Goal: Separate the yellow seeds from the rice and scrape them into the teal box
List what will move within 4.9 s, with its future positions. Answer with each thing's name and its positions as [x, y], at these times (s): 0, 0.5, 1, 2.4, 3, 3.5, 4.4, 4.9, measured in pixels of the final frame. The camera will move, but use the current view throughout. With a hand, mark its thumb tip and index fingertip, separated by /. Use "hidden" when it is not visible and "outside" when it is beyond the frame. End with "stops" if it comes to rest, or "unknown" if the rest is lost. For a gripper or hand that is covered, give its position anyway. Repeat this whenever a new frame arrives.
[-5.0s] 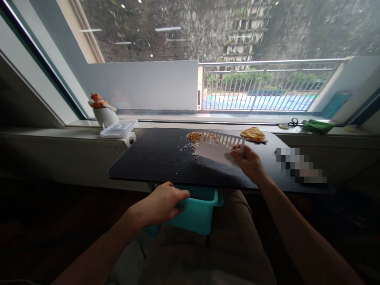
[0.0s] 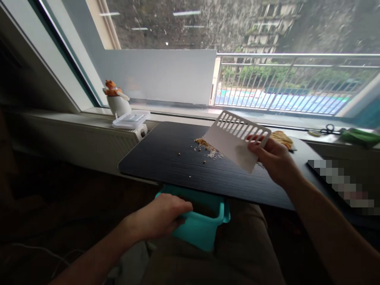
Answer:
white slotted plastic scraper: [236, 139] [238, 176] [187, 161] [238, 162] [231, 142] [228, 144] [230, 142] [204, 145]
teal plastic box: [196, 218] [196, 222] [152, 213] [192, 227] [197, 224] [195, 223] [200, 227] [175, 217]
left hand: [181, 220]/[184, 221] [175, 226]/[180, 226] [133, 224]/[143, 222] [172, 231]/[174, 236] [176, 225]/[183, 228] [177, 222]/[181, 225] [180, 229]/[183, 235] [153, 228]/[169, 228]
right hand: [245, 144]/[244, 140] [255, 175]/[251, 172] [200, 161]/[202, 158] [254, 161]/[251, 159] [244, 140]/[243, 140] [242, 142]/[242, 140] [242, 139]/[243, 139] [214, 148]/[216, 145]

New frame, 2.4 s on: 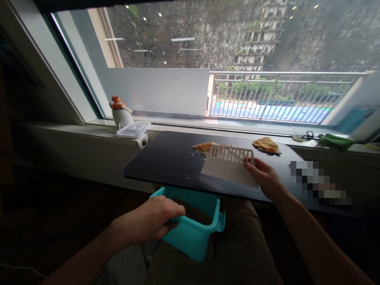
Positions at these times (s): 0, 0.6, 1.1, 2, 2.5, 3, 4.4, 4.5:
white slotted plastic scraper: [229, 164] [223, 148] [220, 149] [222, 147] [199, 150] [186, 158] [199, 138] [199, 138]
teal plastic box: [190, 221] [195, 219] [193, 218] [197, 220] [175, 214] [164, 210] [177, 210] [178, 211]
left hand: [172, 225]/[175, 228] [176, 220]/[183, 222] [177, 218]/[180, 220] [180, 223]/[182, 227] [155, 225]/[169, 224] [149, 217]/[161, 217] [161, 216]/[173, 219] [161, 217]/[173, 219]
right hand: [241, 162]/[240, 161] [233, 145]/[233, 145] [231, 146]/[232, 145] [231, 144]/[233, 144] [208, 152]/[210, 150] [196, 160]/[197, 157] [207, 139]/[206, 140] [207, 140]/[206, 140]

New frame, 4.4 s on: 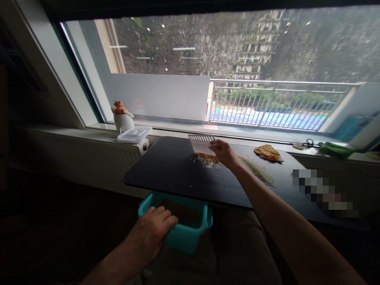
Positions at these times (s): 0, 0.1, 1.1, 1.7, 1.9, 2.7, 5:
white slotted plastic scraper: [202, 144] [202, 145] [192, 159] [205, 161] [209, 158] [199, 168] [246, 199]
teal plastic box: [180, 220] [180, 221] [181, 220] [190, 222] [190, 222] [195, 224] [193, 225]
left hand: [163, 227]/[175, 230] [163, 228]/[175, 230] [165, 227]/[176, 229] [174, 226]/[184, 226] [176, 226]/[185, 226] [182, 223]/[190, 223] [178, 229]/[185, 232]
right hand: [210, 146]/[209, 146] [210, 147]/[209, 147] [205, 157]/[196, 159] [223, 161]/[213, 161] [227, 160]/[218, 157] [213, 168]/[204, 171] [265, 206]/[259, 201]

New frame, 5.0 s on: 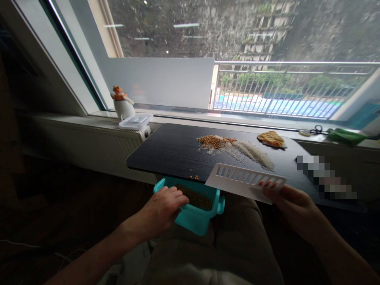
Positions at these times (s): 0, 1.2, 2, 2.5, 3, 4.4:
white slotted plastic scraper: [243, 181] [226, 164] [219, 139] [221, 140] [219, 138] [216, 155]
right hand: [261, 188]/[256, 183] [243, 168]/[240, 165] [228, 139]/[227, 139] [231, 140]/[231, 140] [229, 139]/[229, 139] [232, 158]/[229, 154]

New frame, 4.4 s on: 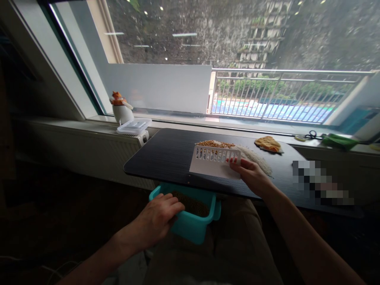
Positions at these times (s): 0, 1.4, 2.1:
white slotted plastic scraper: [215, 161] [221, 151] [193, 168]
teal plastic box: [188, 212] [189, 211] [173, 211]
left hand: [172, 216]/[182, 217] [174, 215]/[184, 215] [154, 219]/[169, 217]
right hand: [231, 163]/[228, 160] [232, 153]/[232, 151] [209, 168]/[207, 167]

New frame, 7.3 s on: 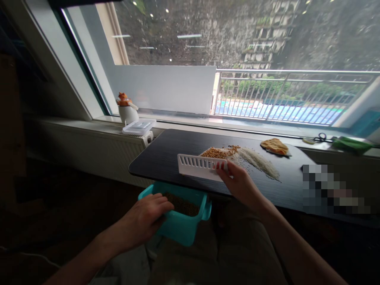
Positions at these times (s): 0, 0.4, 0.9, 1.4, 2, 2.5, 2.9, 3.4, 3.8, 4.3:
white slotted plastic scraper: hidden [247, 165] [238, 156] [233, 158] [231, 163] [229, 165] [244, 163] [238, 187] [206, 169] [257, 164]
teal plastic box: [178, 211] [197, 222] [210, 223] [209, 223] [209, 223] [211, 224] [215, 226] [205, 225] [172, 213] [198, 224]
left hand: [163, 215]/[172, 216] [179, 222]/[188, 226] [192, 224]/[205, 225] [190, 223]/[203, 223] [193, 222]/[204, 224] [195, 223]/[205, 225] [198, 224]/[207, 228] [187, 225]/[195, 228] [155, 219]/[166, 220] [181, 228]/[189, 232]

